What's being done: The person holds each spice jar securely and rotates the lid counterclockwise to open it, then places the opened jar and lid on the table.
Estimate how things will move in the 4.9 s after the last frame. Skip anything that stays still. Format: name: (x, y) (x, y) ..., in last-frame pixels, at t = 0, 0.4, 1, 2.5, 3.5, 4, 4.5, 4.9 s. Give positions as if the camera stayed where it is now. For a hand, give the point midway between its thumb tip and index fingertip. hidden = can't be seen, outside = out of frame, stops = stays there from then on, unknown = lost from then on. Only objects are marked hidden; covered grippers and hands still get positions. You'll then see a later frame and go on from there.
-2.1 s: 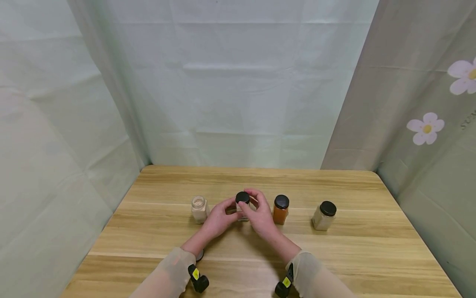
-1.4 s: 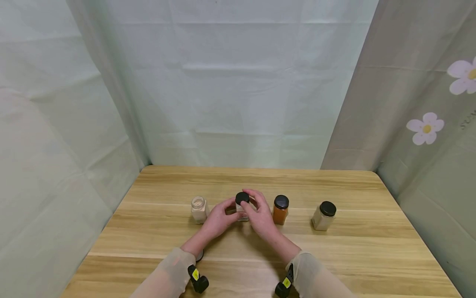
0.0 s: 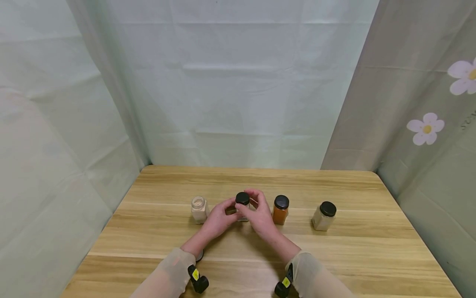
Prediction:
black jar lid: (242, 198) (242, 197) (243, 197) (244, 194) (251, 210) (257, 215) (254, 224) (249, 239)
right hand: (233, 198) (233, 199) (234, 197) (236, 193) (242, 210) (247, 217) (243, 224) (238, 241)

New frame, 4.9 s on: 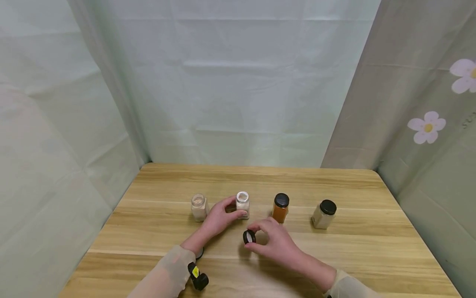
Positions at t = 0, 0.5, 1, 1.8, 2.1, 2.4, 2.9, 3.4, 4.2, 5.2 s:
black jar lid: (249, 238) (245, 246) stops
left hand: (236, 204) (236, 204) (236, 204) (236, 203) (234, 201) (231, 195) (233, 188) (261, 195) (272, 199) (274, 203)
right hand: (238, 240) (232, 248) (228, 250) (229, 247) (237, 241) (250, 233) (269, 223) (290, 205) (281, 197) (271, 199)

